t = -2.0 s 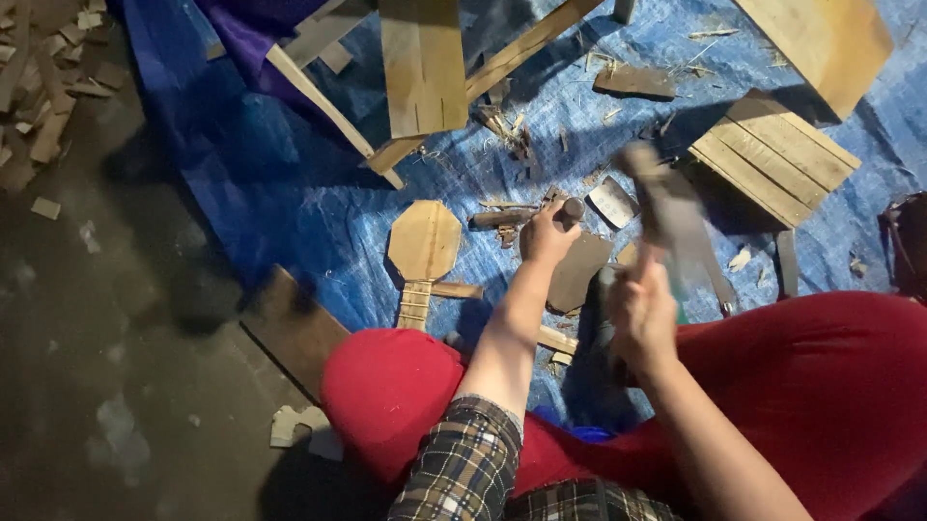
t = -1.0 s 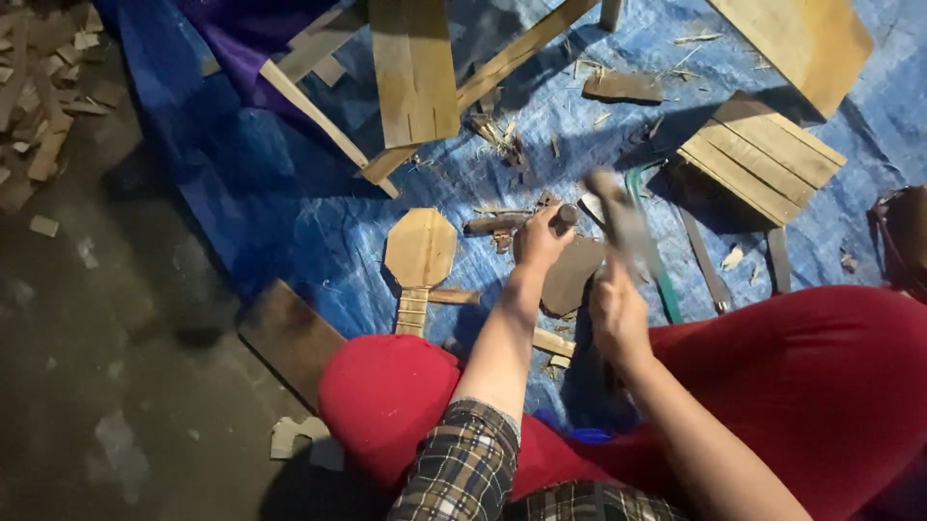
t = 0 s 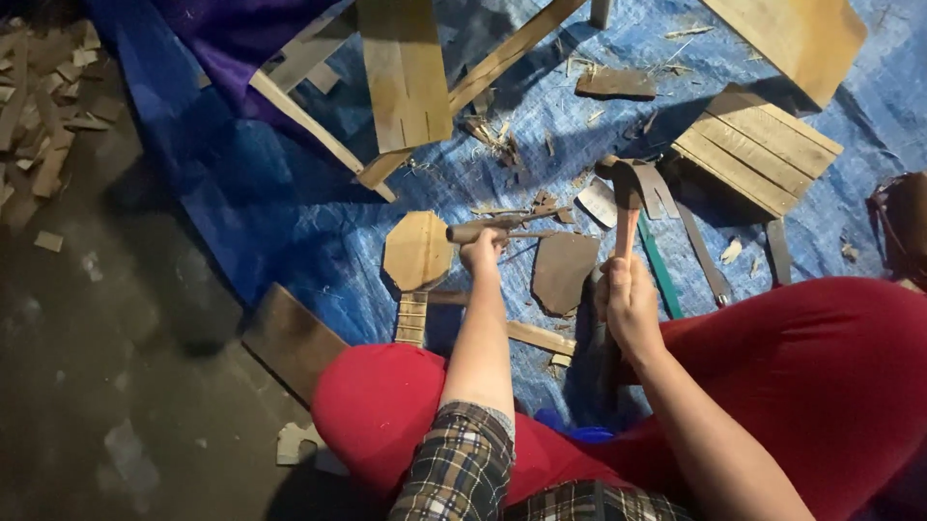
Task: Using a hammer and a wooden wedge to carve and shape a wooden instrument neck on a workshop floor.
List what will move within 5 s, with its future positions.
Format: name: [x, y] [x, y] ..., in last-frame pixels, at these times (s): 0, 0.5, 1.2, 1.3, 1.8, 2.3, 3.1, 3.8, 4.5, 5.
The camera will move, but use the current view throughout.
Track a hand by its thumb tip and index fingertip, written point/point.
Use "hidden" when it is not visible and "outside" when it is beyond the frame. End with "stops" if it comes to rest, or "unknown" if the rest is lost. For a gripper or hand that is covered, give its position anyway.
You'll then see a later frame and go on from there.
claw hammer: [626, 240] [625, 239] [622, 239] [622, 239] [622, 250] [590, 244] [595, 252] [583, 250] [575, 252] [577, 258]
wood-handled chisel: [492, 234] [509, 220] [521, 219] [522, 219] [533, 221] [540, 218] stops
left hand: [496, 231]/[488, 239] [521, 227]/[511, 223] [530, 229]/[525, 226] [530, 228]/[525, 224] [542, 232]/[535, 222] [548, 227]/[540, 212] [554, 229]/[545, 211] [559, 226]/[545, 210] [559, 225]/[548, 211] [553, 217]/[542, 198]
right hand: [620, 260]/[596, 273] [617, 260]/[595, 272] [615, 260]/[596, 269] [613, 261]/[594, 270] [614, 283]/[605, 239] [585, 269]/[578, 286] [586, 278]/[581, 286] [580, 270]/[577, 283] [576, 270]/[569, 290] [577, 274]/[565, 299]

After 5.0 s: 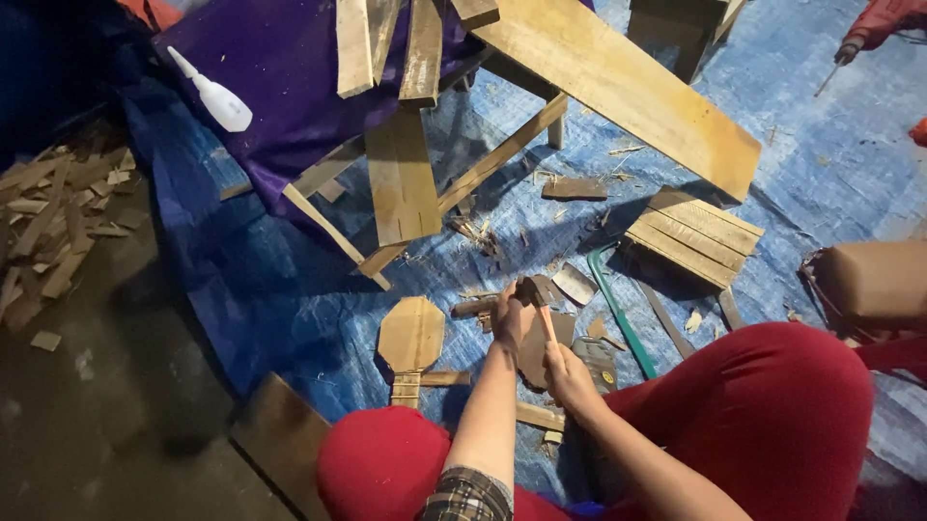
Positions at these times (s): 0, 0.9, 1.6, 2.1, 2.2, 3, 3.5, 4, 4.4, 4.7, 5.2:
claw hammer: [549, 326] [553, 322] [551, 321] [551, 323] [551, 325] [591, 318] [589, 320] [581, 317] [575, 323] [590, 318] [594, 315]
wood-handled chisel: [520, 301] [521, 296] [520, 295] [520, 295] [520, 296] [492, 305] [505, 301] [522, 301] [552, 309] [522, 306] [484, 313]
dark brown octagonal wood piece: [539, 350] [539, 350] [539, 350] [539, 350] [539, 350] [551, 336] [546, 339] [555, 343] stops
left hand: [528, 295]/[517, 279] [535, 296]/[528, 289] [538, 291]/[521, 279] [537, 297]/[523, 291] [533, 285]/[514, 280] [503, 302]/[486, 305] [518, 303]/[504, 305] [537, 305]/[514, 294] [553, 311]/[546, 309] [536, 309]/[520, 303] [489, 308]/[477, 320]
right hand: [550, 339]/[542, 364] [554, 338]/[545, 363] [552, 336]/[543, 362] [551, 339]/[542, 364] [550, 340]/[543, 364] [584, 335]/[574, 351] [583, 332]/[570, 346] [574, 334]/[564, 349] [569, 338]/[559, 351] [580, 334]/[568, 345] [582, 331]/[572, 342]

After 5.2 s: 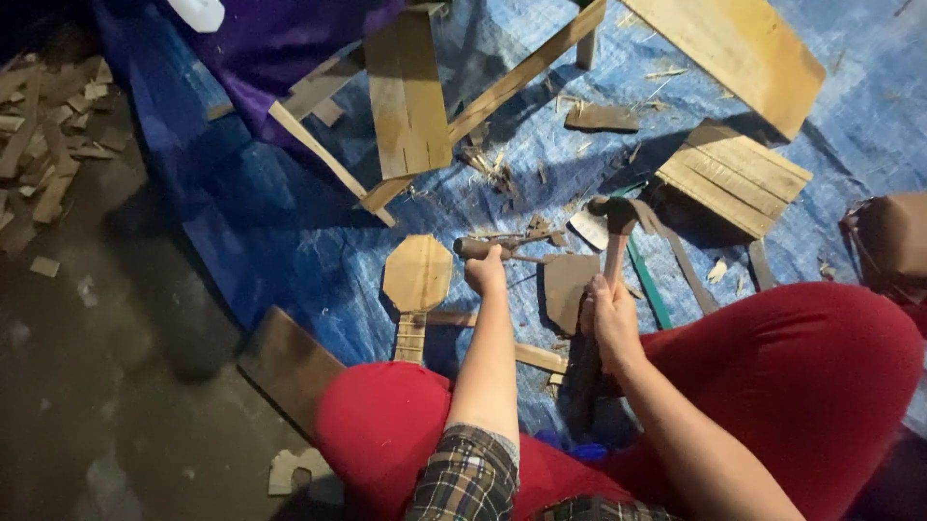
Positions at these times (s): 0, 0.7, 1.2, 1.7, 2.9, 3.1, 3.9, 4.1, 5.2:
claw hammer: [613, 260] [617, 261] [614, 258] [582, 269] [610, 276] [574, 275] [628, 277] [584, 268] [639, 248]
wood-handled chisel: [492, 252] [504, 245] [524, 241] [539, 243] [544, 247] [539, 244] [547, 246] [543, 245] [549, 273]
left hand: [497, 247]/[484, 259] [517, 247]/[502, 253] [540, 245]/[520, 245] [555, 252]/[539, 235] [557, 251]/[545, 239] [557, 248]/[544, 237] [557, 255]/[547, 241] [555, 250]/[546, 240] [585, 290]/[583, 284]
right hand: [599, 277]/[586, 288] [600, 274]/[589, 287] [599, 270]/[591, 284] [579, 286]/[567, 287] [592, 294]/[592, 263] [569, 294]/[570, 308] [604, 307]/[585, 313] [586, 284]/[569, 311] [638, 264]/[607, 284]

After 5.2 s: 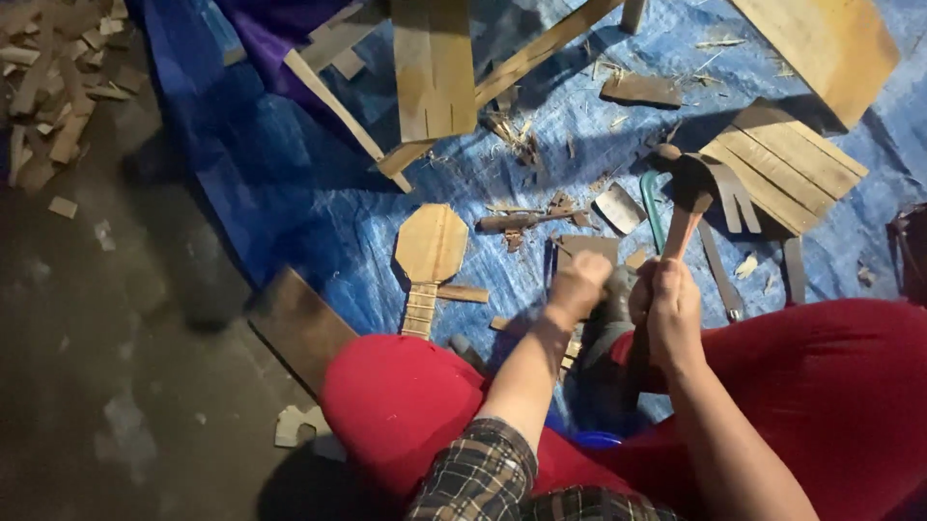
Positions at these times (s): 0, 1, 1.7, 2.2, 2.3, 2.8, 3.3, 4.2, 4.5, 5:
claw hammer: [676, 243] [656, 248] [629, 258] [623, 270] [643, 281] [638, 253] [643, 248] [654, 250] stops
wood-handled chisel: [571, 258] [558, 226] [563, 226] [563, 229] [565, 227] [573, 239] [574, 264] [533, 231] [535, 232] [544, 230]
left hand: [607, 278]/[605, 272] [577, 229]/[564, 219] [580, 231]/[569, 215] [580, 236]/[568, 220] [581, 234]/[569, 217] [586, 246]/[576, 231] [602, 286]/[600, 283] [548, 232]/[538, 229] [552, 228]/[543, 218] [566, 236]/[556, 233]
right hand: [674, 261]/[636, 278] [654, 265]/[623, 278] [623, 289]/[597, 299] [608, 290]/[599, 262] [603, 290]/[599, 277] [635, 270]/[604, 291] [642, 266]/[612, 281] [655, 266]/[623, 280] stops

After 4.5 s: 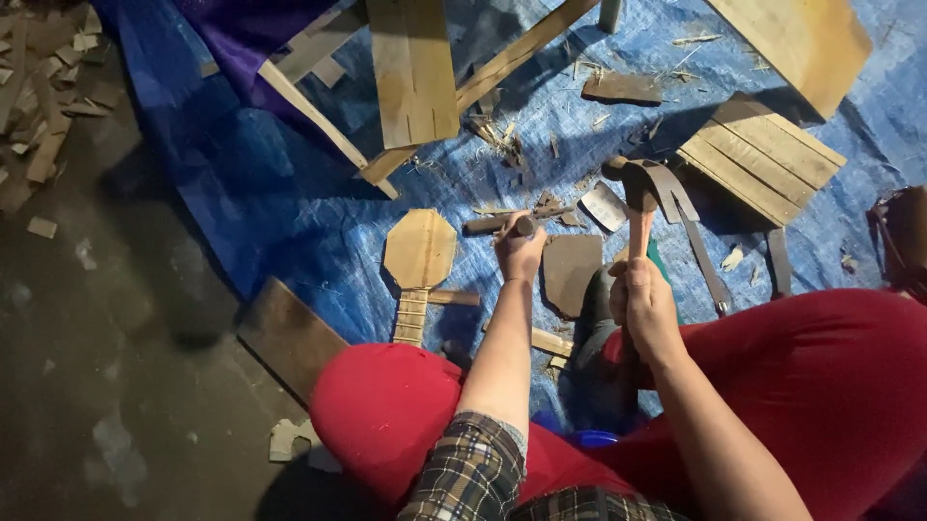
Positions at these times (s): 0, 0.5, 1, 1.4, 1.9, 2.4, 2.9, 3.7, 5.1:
claw hammer: [639, 243] [636, 242] [631, 246] [586, 259] [584, 262] [589, 265] [647, 245] [636, 248] [579, 251]
wood-handled chisel: [521, 230] [531, 228] [549, 229] [551, 227] [549, 230] [553, 228] [573, 256] [512, 230] [542, 221]
left hand: [539, 225]/[529, 216] [553, 232]/[543, 230] [565, 232]/[550, 220] [565, 230]/[552, 217] [564, 234]/[554, 218] [568, 232]/[557, 219] [579, 261]/[570, 242] [531, 231]/[518, 235] [559, 223]/[543, 211]
right hand: [641, 258]/[611, 273] [637, 257]/[608, 273] [633, 272]/[593, 295] [587, 276]/[583, 292] [577, 282]/[576, 294] [584, 283]/[578, 292] [645, 270]/[612, 276] [635, 268]/[605, 280] [578, 272]/[577, 282]

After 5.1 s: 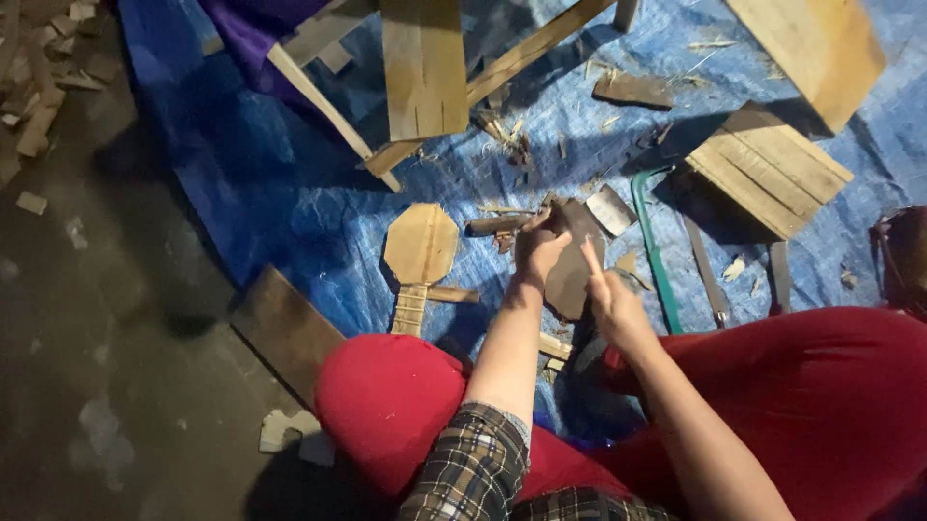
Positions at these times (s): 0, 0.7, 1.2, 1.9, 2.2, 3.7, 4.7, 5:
claw hammer: [591, 258] [605, 267] [592, 287] outside outside outside [821, 339] [667, 267]
wood-handled chisel: [552, 224] [558, 228] [547, 239] [557, 233] [555, 231] [568, 245] stops
left hand: [570, 227]/[554, 214] [573, 232]/[564, 215] [571, 240]/[561, 223] [574, 243]/[575, 221] [568, 239]/[569, 219] [582, 254]/[574, 246] [585, 249]/[576, 233] [584, 247]/[575, 233]
right hand: [590, 280]/[587, 289] [606, 285]/[590, 291] [593, 300]/[574, 309] outside outside outside/[880, 322] [722, 347]/[706, 321] [660, 286]/[624, 298]

